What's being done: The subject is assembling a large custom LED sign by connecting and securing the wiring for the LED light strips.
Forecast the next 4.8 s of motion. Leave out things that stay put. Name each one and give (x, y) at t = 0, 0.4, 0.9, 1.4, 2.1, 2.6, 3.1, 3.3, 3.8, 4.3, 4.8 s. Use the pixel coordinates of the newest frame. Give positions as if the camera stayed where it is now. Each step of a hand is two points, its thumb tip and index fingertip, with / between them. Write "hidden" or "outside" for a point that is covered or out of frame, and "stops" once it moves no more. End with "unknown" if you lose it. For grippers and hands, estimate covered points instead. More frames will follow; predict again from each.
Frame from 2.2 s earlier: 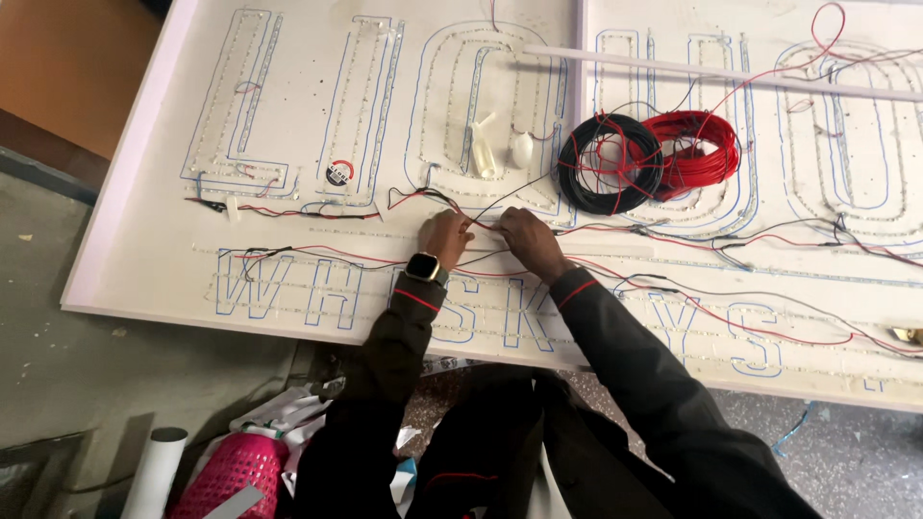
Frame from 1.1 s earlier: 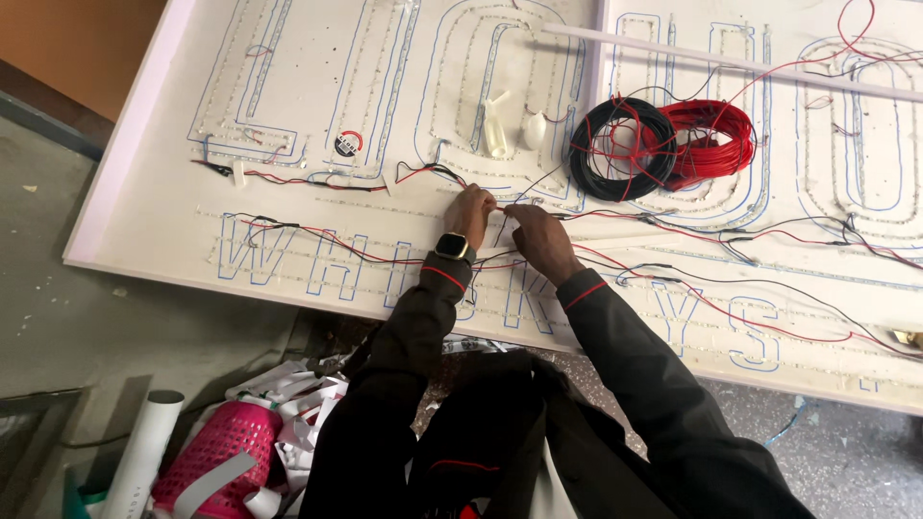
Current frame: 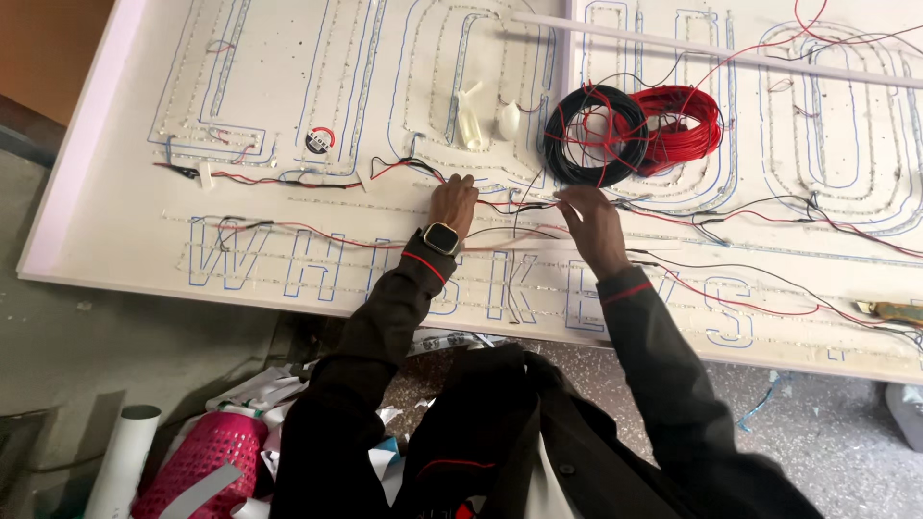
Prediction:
small white glue bottle: (508, 120) (508, 120) (508, 120) (508, 120) (508, 116) (518, 190) (512, 208) (510, 208) (510, 208) (513, 133) (510, 128)
left hand: (468, 197)/(468, 201) (468, 196)/(468, 200) (471, 194)/(468, 196) (472, 195)/(469, 199) (475, 189)/(468, 190) (464, 175)/(466, 179) (476, 190)/(475, 189) (474, 191)/(472, 190) (472, 191)/(470, 189) (470, 187)/(462, 183) (456, 177)/(453, 183)
right hand: (561, 209)/(560, 204) (539, 234)/(546, 211) (518, 217)/(520, 207) (519, 209)/(514, 205) (499, 126)/(517, 100) (512, 192)/(524, 195) (503, 211)/(519, 211) (504, 212)/(517, 211) (501, 210)/(516, 208) (507, 150)/(521, 132) (484, 113)/(488, 117)

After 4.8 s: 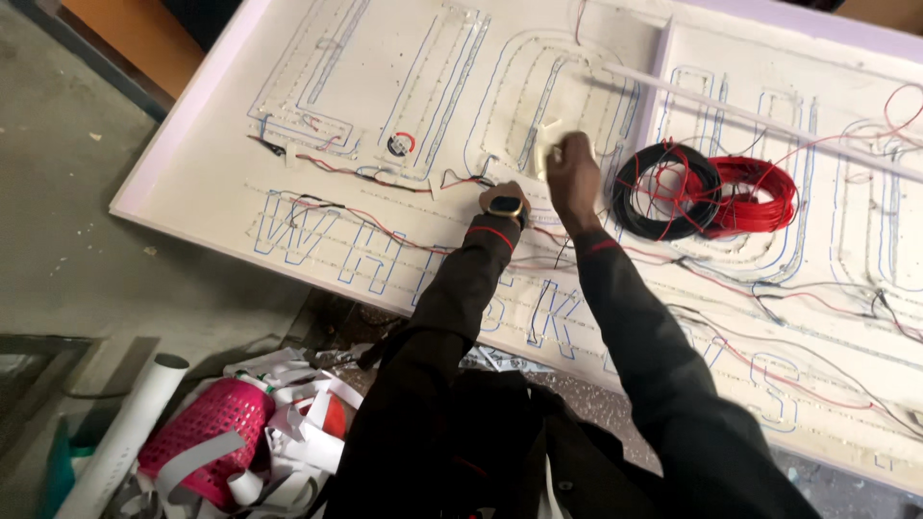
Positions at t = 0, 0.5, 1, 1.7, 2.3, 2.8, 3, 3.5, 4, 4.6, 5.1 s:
translucent spray bottle with long nozzle: (547, 150) hidden hidden hidden (567, 167) (570, 175) (577, 167) (566, 225) (561, 229) (535, 228) (536, 233)
twisted red and black wire lead: (542, 231) (543, 232) (544, 231) (544, 231) (542, 228) (540, 231) (541, 231) (537, 236) (531, 247) (502, 237) (509, 244)
left hand: (519, 202)/(515, 207) (518, 199)/(515, 204) (518, 202)/(515, 208) (519, 199)/(515, 205) (521, 199)/(516, 202) (517, 198)/(513, 201) (518, 199)/(514, 203) (517, 199)/(514, 204) (518, 230)/(515, 228) (477, 203)/(468, 204) (484, 237)/(465, 241)
right hand: (568, 147)/(572, 151) (567, 172)/(576, 180) (562, 221)/(585, 234) (572, 214)/(589, 231) (549, 177)/(558, 164) (556, 181)/(569, 171) (558, 184)/(570, 171) (551, 239)/(567, 229) (556, 234)/(565, 229) (524, 245)/(536, 226) (522, 250)/(536, 230)

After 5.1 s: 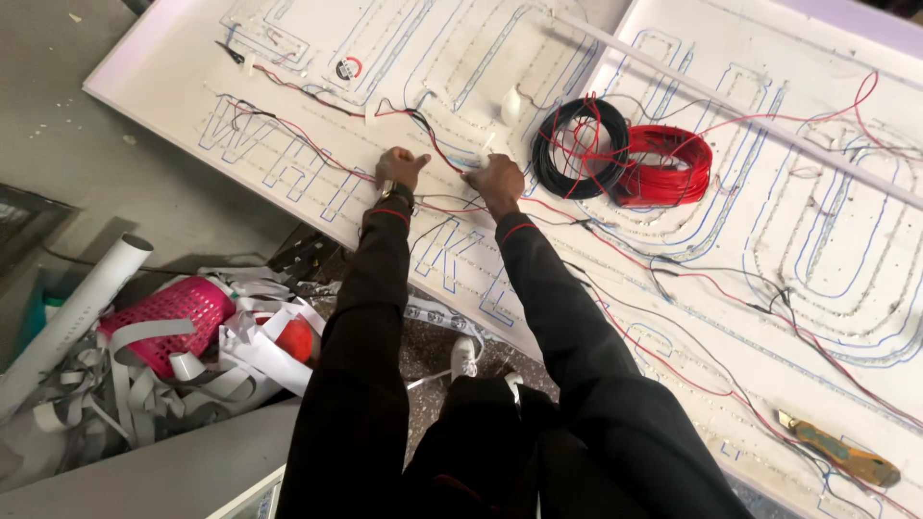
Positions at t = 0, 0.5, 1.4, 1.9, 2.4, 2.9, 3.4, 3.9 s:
translucent spray bottle with long nozzle: (483, 161) (478, 169) (475, 153) (606, 162) (616, 261) (634, 306) stops
coil of black wire: (580, 148) (580, 148) (580, 148) (580, 148) (596, 126) (687, 130) (664, 189) (663, 205)
coil of red wire: (662, 166) (662, 166) (662, 166) (662, 166) (662, 166) (687, 150) (686, 166) (686, 180)
twisted red and black wire lead: (459, 170) (459, 178) (461, 166) (480, 162) stops
left hand: (434, 159)/(417, 160) (451, 163)/(428, 166) (462, 177)/(444, 177) (485, 196)/(482, 189) (620, 176)/(633, 123) (706, 196)/(713, 134) (692, 222)/(657, 177) (627, 245)/(636, 220)
right hand: (466, 176)/(486, 160) (470, 181)/(485, 167) (476, 159)/(484, 161) (578, 163)/(598, 164) (607, 276)/(619, 261) (676, 214)/(696, 163) (693, 205)/(673, 201) (637, 243)/(657, 213)

